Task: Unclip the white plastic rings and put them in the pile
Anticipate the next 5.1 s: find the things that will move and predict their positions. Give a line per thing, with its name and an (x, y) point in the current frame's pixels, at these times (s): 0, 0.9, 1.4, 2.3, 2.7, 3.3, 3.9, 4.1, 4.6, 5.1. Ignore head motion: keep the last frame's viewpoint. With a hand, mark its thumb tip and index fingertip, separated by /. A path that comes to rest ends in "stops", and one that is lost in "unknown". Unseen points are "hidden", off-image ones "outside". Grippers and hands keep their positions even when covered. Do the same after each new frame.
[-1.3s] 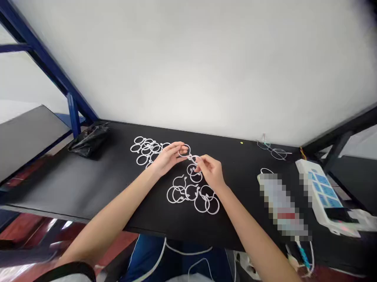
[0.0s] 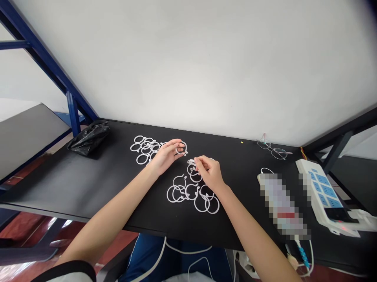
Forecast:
white plastic ring: (181, 149) (188, 154) (185, 160) (186, 161) (186, 161) (186, 162) (170, 147) (171, 147) hidden hidden
left hand: (179, 145)/(180, 141) (186, 150)/(188, 148) (191, 155)/(193, 157) (186, 151)/(190, 159) (186, 151)/(190, 160) (195, 161)/(189, 170) (181, 143)/(177, 147) (182, 144)/(178, 146) (172, 144)/(178, 142) (182, 147)/(183, 146)

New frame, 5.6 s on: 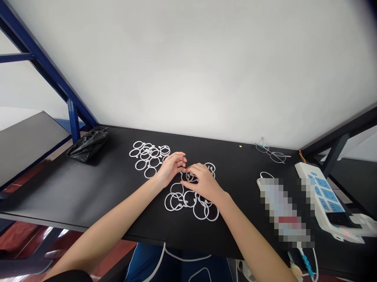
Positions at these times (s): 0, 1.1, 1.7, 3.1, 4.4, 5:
white plastic ring: (190, 175) (193, 168) stops
left hand: (183, 155)/(184, 155) (190, 157)/(187, 164) (191, 159)/(186, 170) (195, 164)/(189, 176) (192, 161)/(186, 171) (194, 161)/(191, 169)
right hand: (182, 182)/(185, 175) (188, 173)/(195, 172) (190, 170)/(194, 166) (195, 166)/(190, 166) (195, 166)/(189, 163) (197, 164)/(189, 163)

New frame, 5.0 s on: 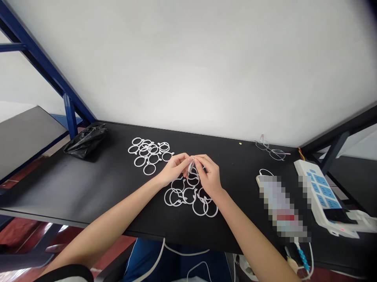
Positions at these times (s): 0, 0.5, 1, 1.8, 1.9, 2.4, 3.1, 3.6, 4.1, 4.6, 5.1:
left hand: (193, 158)/(190, 166) (193, 158)/(189, 167) (193, 159)/(193, 162) (192, 160)/(192, 161) (192, 160)/(192, 162) (192, 160)/(191, 162) (192, 159)/(191, 161) (192, 159)/(194, 160) (192, 157)/(193, 159) (190, 155)/(191, 156) (190, 157)/(191, 155)
right hand: (196, 161)/(189, 159) (195, 158)/(188, 160) (195, 158)/(191, 157) (195, 158)/(199, 157) (195, 158)/(199, 157) (194, 159)/(199, 159) (195, 158)/(200, 157) (196, 158)/(200, 157) (196, 157)/(198, 157) (190, 163)/(199, 158) (189, 164)/(196, 158)

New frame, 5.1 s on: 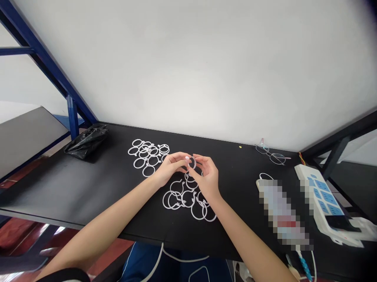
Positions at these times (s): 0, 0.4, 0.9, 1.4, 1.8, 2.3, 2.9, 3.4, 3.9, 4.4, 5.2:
white plastic ring: (191, 163) (188, 160) (188, 162) (180, 155) (166, 147) stops
white plastic ring: hidden hidden hidden (191, 176) (191, 176) (191, 176) (191, 176) (192, 177) (194, 175) (196, 169) (190, 165)
white plastic ring: hidden hidden hidden hidden hidden hidden (208, 167) (208, 167) (202, 168) (202, 168) (199, 169)
left hand: (190, 160)/(191, 158) (190, 159)/(193, 157) (190, 162)/(193, 160) (184, 152)/(186, 151) (175, 148)/(166, 138) (173, 149)/(163, 139) (183, 172)/(193, 166) (183, 178)/(197, 175) (185, 177)/(197, 175) (196, 172)/(198, 168) (190, 161)/(191, 157)
right hand: (189, 166)/(195, 160) (190, 164)/(193, 162) (190, 164)/(191, 162) (190, 164)/(192, 161) (192, 163)/(192, 161) (193, 163)/(192, 161) (204, 164)/(201, 158) (208, 173)/(202, 159) (204, 169)/(200, 160) (200, 163)/(200, 160) (195, 164)/(196, 159)

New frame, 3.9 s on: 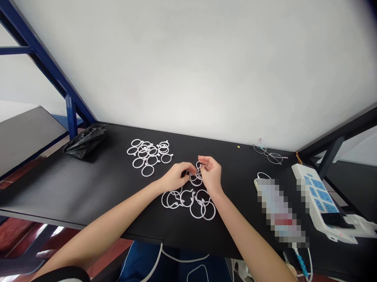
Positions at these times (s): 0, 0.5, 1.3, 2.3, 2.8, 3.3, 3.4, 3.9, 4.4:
white plastic ring: (193, 174) (195, 168) (189, 164) (182, 162) (182, 164) (182, 169) stops
left hand: (184, 177)/(195, 174) (195, 172)/(197, 167) (189, 160)/(189, 157) (186, 155)/(186, 153) (187, 157)/(185, 167) (181, 152)/(183, 172) stops
right hand: (202, 168)/(199, 160) (198, 163)/(199, 159) (194, 163)/(195, 159) (187, 167)/(188, 162) (186, 166)/(188, 167) (188, 168)/(190, 178) stops

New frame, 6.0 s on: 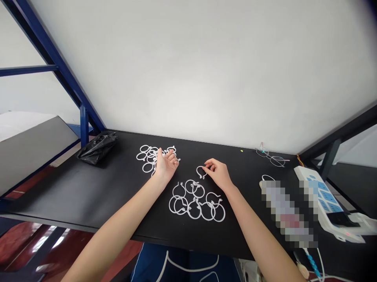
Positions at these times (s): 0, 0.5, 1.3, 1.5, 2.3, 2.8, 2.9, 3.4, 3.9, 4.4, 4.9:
white plastic ring: (201, 172) (203, 168) (200, 164) (209, 159) (214, 157) (219, 156) (219, 156) (214, 158) (205, 170) (200, 172) (196, 167)
bunch of white plastic rings: (197, 202) (197, 202) (197, 202) (197, 202) (205, 204) (206, 201) (204, 196) (199, 193) stops
left hand: (161, 148)/(172, 149) (178, 149)/(182, 154) (196, 161)/(196, 162) (208, 188)/(204, 173) (206, 223)/(203, 187) (221, 229)/(226, 210) (220, 217)/(223, 204) (209, 187)/(211, 176) (203, 178)/(210, 165) (205, 178)/(206, 167) (196, 162)/(199, 166)
right hand: (203, 167)/(205, 166) (205, 164)/(206, 167) (204, 165)/(206, 171) (209, 161)/(210, 168) (213, 160)/(215, 166) (218, 157)/(218, 164) (218, 157)/(218, 164) (214, 159)/(214, 166) (204, 165)/(201, 171) (199, 171)/(201, 179) (198, 169)/(199, 166)

